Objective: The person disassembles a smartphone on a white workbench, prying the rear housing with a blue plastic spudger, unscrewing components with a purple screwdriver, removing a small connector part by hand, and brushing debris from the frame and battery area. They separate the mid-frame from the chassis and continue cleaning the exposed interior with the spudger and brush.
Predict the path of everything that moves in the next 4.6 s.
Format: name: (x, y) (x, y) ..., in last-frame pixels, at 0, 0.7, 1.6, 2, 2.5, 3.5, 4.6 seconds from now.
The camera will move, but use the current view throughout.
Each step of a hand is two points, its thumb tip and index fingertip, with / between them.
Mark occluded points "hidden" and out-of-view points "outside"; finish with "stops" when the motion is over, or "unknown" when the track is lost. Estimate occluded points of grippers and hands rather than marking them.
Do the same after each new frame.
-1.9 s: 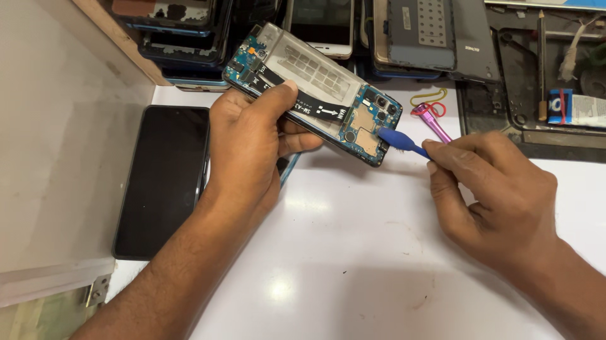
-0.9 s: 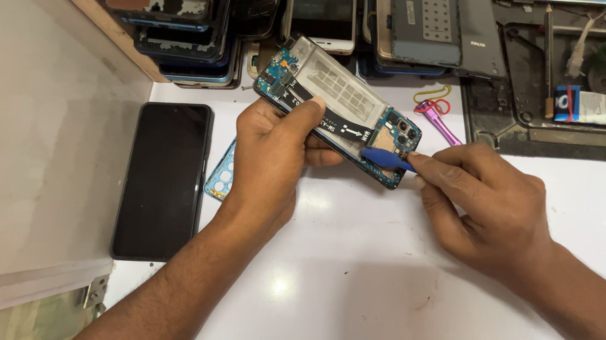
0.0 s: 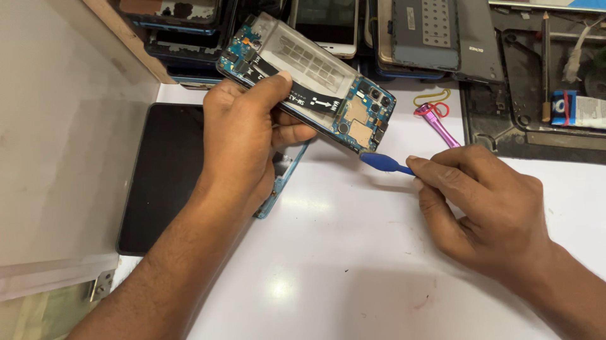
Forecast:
opened smartphone chassis: (306, 84) (318, 97) (330, 111) (333, 111) (324, 106) (313, 102) (318, 108)
blue toothbrush: (443, 179) (425, 177) (429, 147) (432, 147) (436, 153) (444, 164) (430, 176)
left hand: (282, 74)/(302, 87) (298, 89)/(315, 93) (314, 105)/(330, 106) (314, 103)/(330, 103) (306, 96)/(323, 98) (291, 92)/(308, 98) (296, 96)/(315, 104)
right hand: (429, 183)/(414, 160) (413, 181)/(399, 158) (411, 145)/(405, 125) (415, 145)/(409, 127) (420, 149)/(414, 132) (429, 160)/(425, 144) (414, 171)/(408, 152)

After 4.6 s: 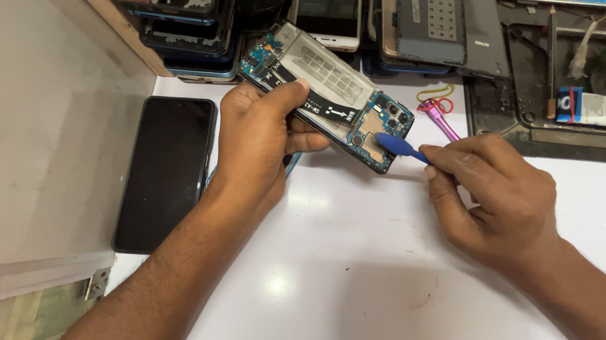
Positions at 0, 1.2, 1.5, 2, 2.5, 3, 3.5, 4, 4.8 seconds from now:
opened smartphone chassis: (326, 96) (349, 95) (356, 99) (386, 96) (358, 142) (340, 172) (340, 156) (355, 149) (350, 155)
blue toothbrush: (454, 172) (461, 169) (466, 171) (502, 167) (472, 188) (511, 141) (510, 118) (509, 121) (490, 130)
left hand: (301, 82)/(322, 92) (320, 84)/(336, 90) (326, 92)/(347, 94) (341, 88)/(313, 15) (337, 172)/(373, 41) (349, 210)/(362, 130) (342, 191)/(357, 119) (355, 183)/(372, 108) (349, 179)/(372, 115)
right hand: (434, 167)/(429, 146) (387, 201)/(459, 95) (392, 197)/(442, 108) (423, 183)/(481, 97) (401, 204)/(440, 116) (480, 156)/(475, 134) (477, 126)/(481, 106) (478, 121)/(471, 98) (458, 131)/(464, 127)

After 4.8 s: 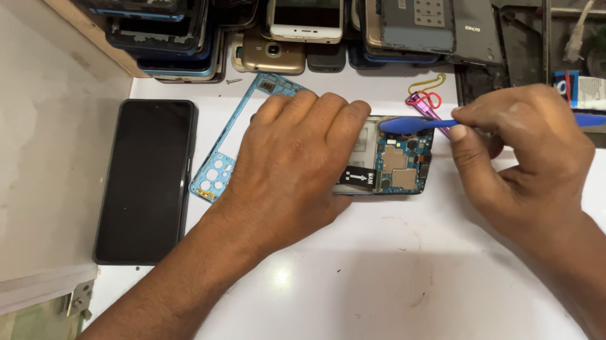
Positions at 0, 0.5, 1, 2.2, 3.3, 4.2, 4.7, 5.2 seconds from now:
opened smartphone chassis: (341, 155) (332, 149) (337, 158) (325, 138) (328, 141) (330, 175) (323, 193) (334, 195)
blue toothbrush: (492, 123) (511, 112) (484, 122) (506, 115) (507, 113) (505, 102) (464, 142) (439, 150)
left hand: (342, 181)/(362, 111) (330, 181)/(350, 104) (340, 184)/(358, 116) (333, 182)/(330, 96) (336, 184)/(337, 97) (351, 233)/(356, 134) (339, 258)/(345, 168) (358, 259)/(352, 168)
right hand: (458, 125)/(464, 121) (480, 116)/(485, 109) (454, 128)/(460, 123) (471, 116)/(482, 114) (473, 110)/(485, 113) (484, 101)/(487, 97) (451, 143)/(457, 135) (452, 131)/(460, 120)

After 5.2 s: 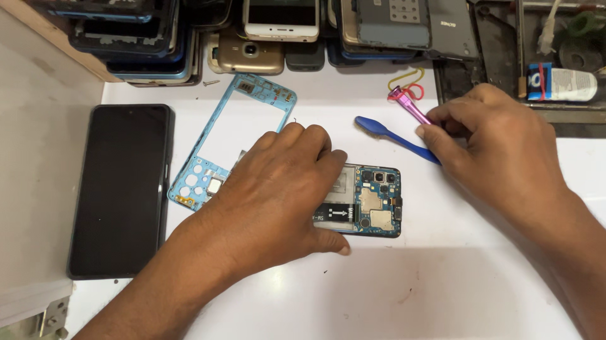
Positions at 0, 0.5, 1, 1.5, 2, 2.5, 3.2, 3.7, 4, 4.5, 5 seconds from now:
opened smartphone chassis: (316, 197) (307, 189) (308, 194) (309, 189) (299, 196) (297, 198) (298, 198) (299, 197) stops
purple screwdriver with red rubber band: (423, 120) (468, 97) (467, 117) (516, 106) (487, 134) (460, 145) (456, 149) (456, 146) stops
left hand: (340, 260)/(334, 171) (349, 241)/(346, 153) (363, 230)/(373, 155) (387, 208)/(385, 117) (373, 217)/(370, 137) (362, 222)/(368, 150) (359, 224)/(367, 156) (361, 226)/(368, 156) (360, 224)/(364, 155) (359, 229)/(363, 155) (349, 230)/(350, 149)
right hand: (429, 132)/(437, 122) (458, 107)/(462, 115) (449, 123)/(441, 138) (458, 139)/(452, 162) (432, 170)/(428, 186) (416, 177)/(408, 181) (415, 179)/(415, 193) (415, 173)/(409, 178) (414, 173)/(409, 176) (413, 172)/(406, 173) (414, 168)/(405, 172)

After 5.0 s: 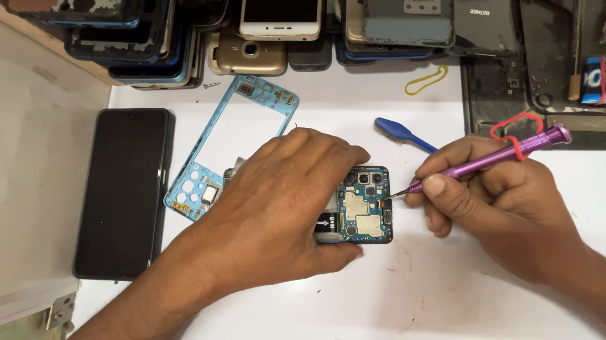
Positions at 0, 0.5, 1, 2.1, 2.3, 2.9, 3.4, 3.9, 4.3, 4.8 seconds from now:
opened smartphone chassis: (308, 204) (308, 205) (309, 206) (307, 207) (307, 207) (304, 200) (304, 200) (304, 200) (300, 198) (349, 126)
purple screwdriver with red rubber band: (483, 163) (484, 162) (485, 163) (497, 160) (498, 158) (514, 137) (436, 116) (444, 129) stops
left hand: (350, 255)/(355, 162) (348, 258)/(354, 164) (347, 260)/(355, 167) (337, 259)/(347, 161) (332, 258)/(345, 157) (237, 106)/(253, 105) (168, 57)/(191, 65) (166, 64)/(191, 63) (166, 63)/(188, 66) (203, 78)/(219, 106)
right hand: (435, 182)/(426, 185) (437, 183)/(425, 187) (438, 183)/(424, 185) (444, 172)/(433, 162) (446, 171)/(436, 159) (458, 148)/(467, 147) (425, 136)/(436, 125) (296, 250)/(280, 162) (302, 245)/(292, 167) (322, 187)/(380, 96)

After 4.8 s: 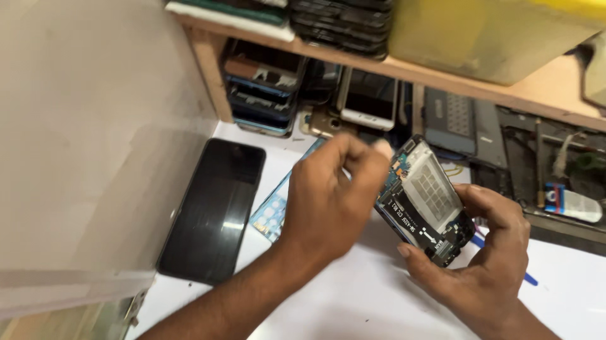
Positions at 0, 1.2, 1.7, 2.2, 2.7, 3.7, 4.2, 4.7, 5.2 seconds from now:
opened smartphone chassis: (426, 201) (446, 197) (448, 193) (446, 193) (443, 193) (439, 196) (437, 194) (434, 205) (422, 221)
left hand: (383, 154)/(373, 170) (430, 207)/(421, 195) (426, 203)/(420, 197) (424, 212)/(413, 194) (414, 213)/(411, 191) (416, 203)/(410, 193) (419, 194)/(411, 189) (402, 171)/(401, 174) (397, 195)/(398, 200)
right hand: (406, 243)/(476, 188) (419, 233)/(502, 185) (416, 227)/(502, 181) (419, 220)/(501, 181) (414, 228)/(491, 179) (414, 229)/(487, 181) (416, 227)/(486, 182) (405, 235)/(483, 184) (405, 262)/(477, 205)

